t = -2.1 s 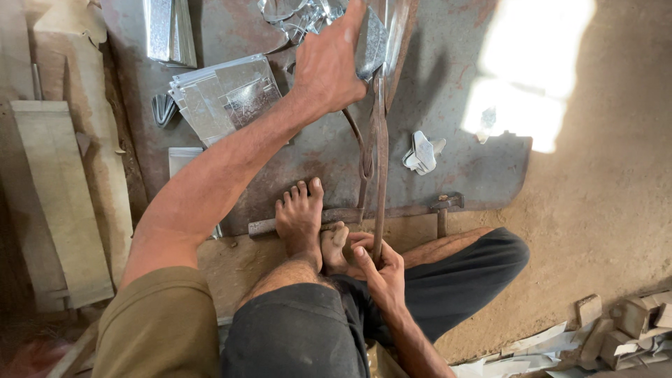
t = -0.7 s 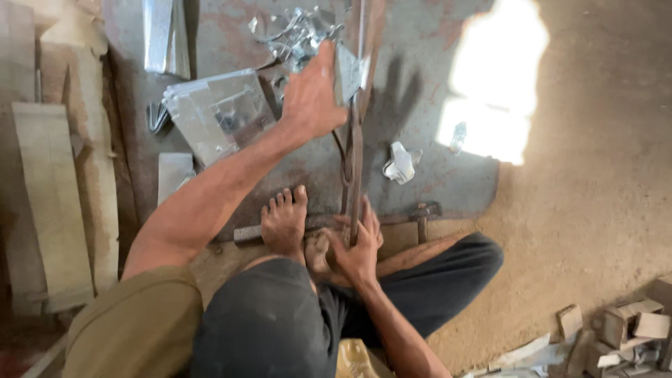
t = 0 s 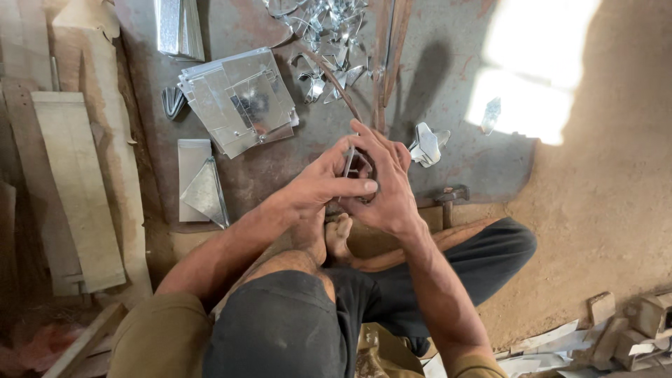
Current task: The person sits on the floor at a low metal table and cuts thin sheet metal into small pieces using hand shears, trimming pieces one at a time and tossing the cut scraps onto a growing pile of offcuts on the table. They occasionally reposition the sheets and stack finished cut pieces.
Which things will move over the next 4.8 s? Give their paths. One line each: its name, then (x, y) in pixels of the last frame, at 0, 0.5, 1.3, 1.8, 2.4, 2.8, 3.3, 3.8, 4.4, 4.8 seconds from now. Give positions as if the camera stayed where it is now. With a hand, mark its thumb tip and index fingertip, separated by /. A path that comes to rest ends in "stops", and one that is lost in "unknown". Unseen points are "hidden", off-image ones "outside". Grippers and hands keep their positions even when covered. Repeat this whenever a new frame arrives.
small sheet metal piece: (357, 168) (384, 164) (358, 30) (355, 29) (355, 35) (353, 45) (355, 184) (320, 150) (329, 188) (324, 132)
left hand: (368, 187)/(372, 152) (361, 160)/(370, 155) (344, 27)/(332, 36) (346, 31)/(335, 40) (346, 45)/(340, 52) (343, 54)/(336, 61) (321, 184)/(339, 165) (308, 156)/(313, 134) (323, 191)/(332, 142) (336, 147)/(310, 99)
right hand: (341, 199)/(363, 140) (374, 203)/(392, 127) (358, 231)/(356, 225) (359, 223)/(365, 200) (362, 214)/(363, 197) (353, 221)/(364, 206) (350, 215)/(371, 183) (332, 180)/(340, 164) (320, 215)/(338, 162) (334, 158)/(345, 163)

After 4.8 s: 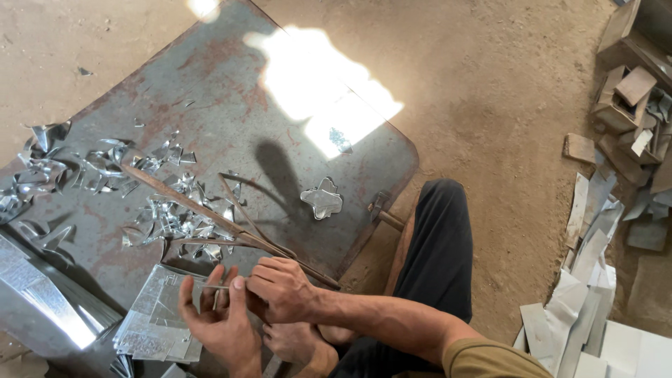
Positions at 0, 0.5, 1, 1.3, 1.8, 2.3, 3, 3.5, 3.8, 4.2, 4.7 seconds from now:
large iron hand shears: (237, 231) (232, 219) (249, 218) (255, 217) (266, 213) (267, 210) (278, 217) (260, 216) (243, 223) (231, 234) (231, 234)
small sheet metal piece: (223, 287) (231, 247) (178, 186) (185, 190) (187, 186) (186, 187) (198, 200) (198, 198) (242, 234) (289, 273) (267, 248)
left hand: (242, 285)/(196, 276) (218, 258)/(219, 268) (175, 193)/(167, 182) (179, 196)/(170, 185) (185, 197)/(170, 187) (189, 202)/(171, 193) (199, 211)/(185, 200) (199, 210)/(187, 199) unknown
right hand: (246, 294)/(255, 289) (273, 272)/(274, 249) (325, 309)/(320, 306) (326, 301)/(320, 293) (327, 291)/(321, 262) (327, 286)/(321, 260) (337, 288)/(324, 263) (331, 302)/(323, 298) (316, 306)/(306, 266) (291, 277)/(287, 263) (278, 247)/(276, 243)

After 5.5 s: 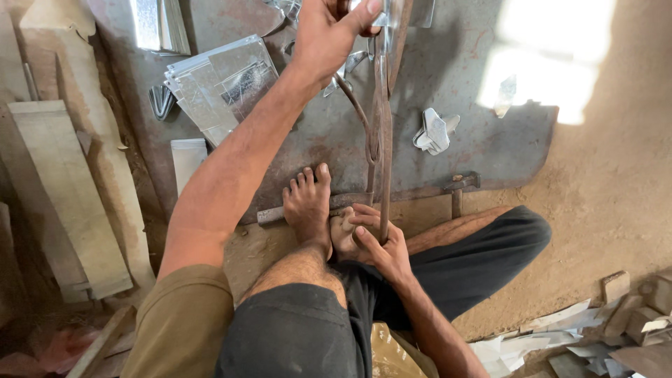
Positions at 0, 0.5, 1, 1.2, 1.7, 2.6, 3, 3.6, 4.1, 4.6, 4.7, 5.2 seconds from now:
small sheet metal piece: (391, 11) (395, 16) (398, 13) (397, 11) (392, 18) (326, 192) (321, 157) (348, 180) (339, 181) (329, 182) (328, 184) (360, 176)
left hand: (376, 0)/(370, 10) (375, 4)/(369, 9) (376, 6)/(373, 5) (375, 9)/(369, 7) (378, 21)/(381, 2) (304, 182)/(311, 176) (297, 156)/(303, 162) (337, 155)/(343, 88) (333, 219)/(366, 193) (315, 194)/(322, 166) (315, 198)/(323, 170) (335, 180)/(364, 152)
right hand: (359, 229)/(352, 221) (362, 224)/(358, 212) (360, 217)/(367, 195) (361, 208)/(366, 191) (359, 230)/(357, 226) (336, 217)/(332, 201) (329, 183)/(331, 178) (345, 197)/(342, 200) (338, 209)/(342, 198) (328, 231)/(360, 191) (326, 232)/(356, 194) (349, 190)/(357, 168)

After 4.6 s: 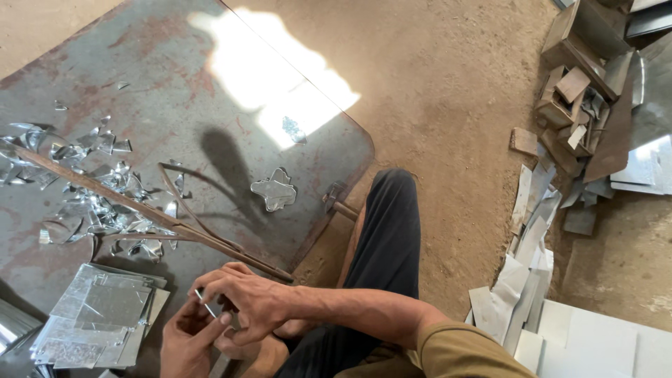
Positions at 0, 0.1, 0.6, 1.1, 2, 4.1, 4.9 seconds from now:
large iron hand shears: (171, 224) (171, 224) (171, 224) (171, 224) (192, 215) (216, 212) (198, 215)
small sheet metal piece: (209, 305) (210, 306) (218, 280) (224, 271) hidden (148, 173) (162, 173)
left hand: (224, 318)/(214, 294) (226, 321)/(216, 296) (205, 300)/(194, 266) (211, 286)/(197, 259) (41, 184)/(37, 176) (128, 175)/(143, 183) (130, 175)/(141, 179)
right hand: (224, 342)/(205, 296) (225, 344)/(207, 300) (218, 297)/(215, 276) (230, 271)/(231, 267) (266, 307)/(264, 276) (280, 283)/(274, 281) (266, 296)/(261, 279)

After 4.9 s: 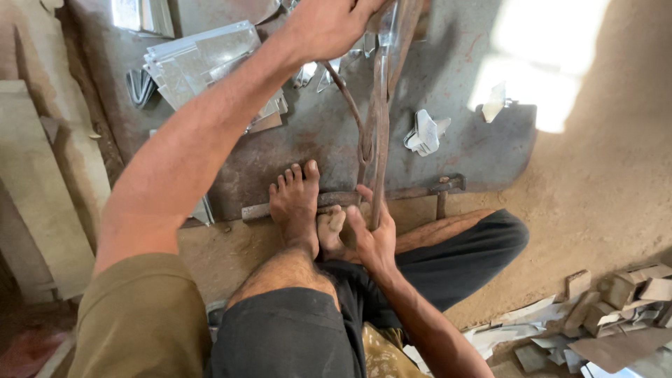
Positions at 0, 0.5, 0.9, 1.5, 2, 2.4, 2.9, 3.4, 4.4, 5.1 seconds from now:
small sheet metal piece: (397, 19) (382, 21) (383, 22) (369, 39) (379, 161) (504, 105) (490, 99) stops
small sheet metal piece: (243, 85) (243, 85) (243, 85) (243, 85) (243, 85) (243, 85) (249, 84) (323, 155) (335, 193) (361, 147)
left hand: outside/(373, 1) (354, 11)/(372, 30) (354, 14)/(372, 39) (347, 30)/(363, 57) (363, 161)/(359, 162) (257, 132)/(245, 56) (248, 129)/(230, 56) (315, 186)/(321, 120) (342, 204)/(352, 172) (375, 192)/(368, 117)
right hand: (356, 215)/(359, 195) (365, 205)/(371, 179) (352, 189)/(363, 165) (349, 184)/(357, 174) (370, 165)/(374, 164) (491, 89)/(498, 88) (423, 161)/(428, 155) (339, 190)/(348, 169) (319, 221)/(339, 157) (336, 185)/(393, 135)

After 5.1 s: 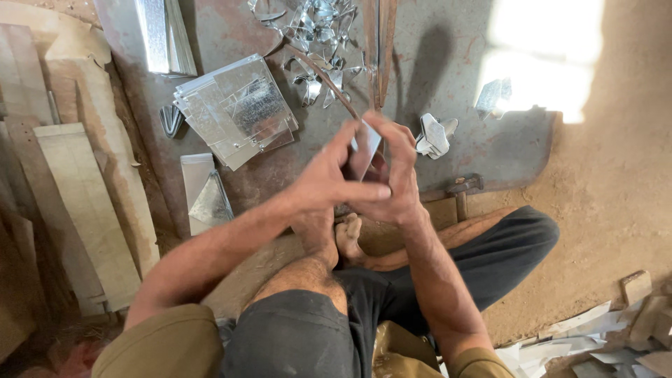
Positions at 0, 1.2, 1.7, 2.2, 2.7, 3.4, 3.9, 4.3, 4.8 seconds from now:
small sheet metal piece: (363, 150) (367, 51) (371, 45) (372, 33) (370, 46) (367, 179) (321, 32) (358, 38) (360, 35)
left hand: (380, 191)/(369, 124) (355, 66)/(339, 55) (353, 69)/(344, 48) (367, 68)/(347, 26) (361, 83)/(342, 24) (362, 205)/(368, 151) (297, 18)/(287, 38) (329, 26)/(328, 37) (331, 26)/(327, 33)
right hand: (346, 188)/(390, 135) (369, 246)/(362, 236) (369, 233)/(371, 212) (371, 210)/(369, 196) (359, 218)/(368, 204) (345, 217)/(361, 145) (356, 195)/(396, 152) (368, 234)/(362, 227) (377, 238)/(366, 235)

